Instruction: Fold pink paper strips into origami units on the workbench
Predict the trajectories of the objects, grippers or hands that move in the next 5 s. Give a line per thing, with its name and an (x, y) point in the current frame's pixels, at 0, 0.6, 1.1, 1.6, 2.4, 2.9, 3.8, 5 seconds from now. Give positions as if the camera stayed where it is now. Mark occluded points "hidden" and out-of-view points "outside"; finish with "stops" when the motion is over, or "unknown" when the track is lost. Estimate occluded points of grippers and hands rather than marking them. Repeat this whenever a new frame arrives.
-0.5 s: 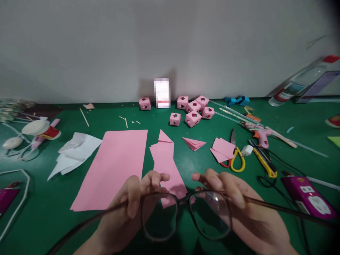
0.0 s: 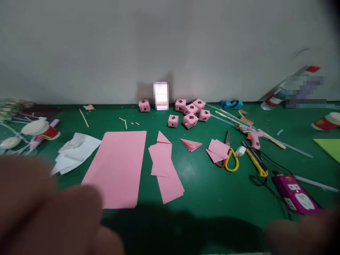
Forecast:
pink paper strip with folded pointed tip: (162, 155) (162, 155) (157, 156) (172, 162) (171, 163) (172, 160) stops

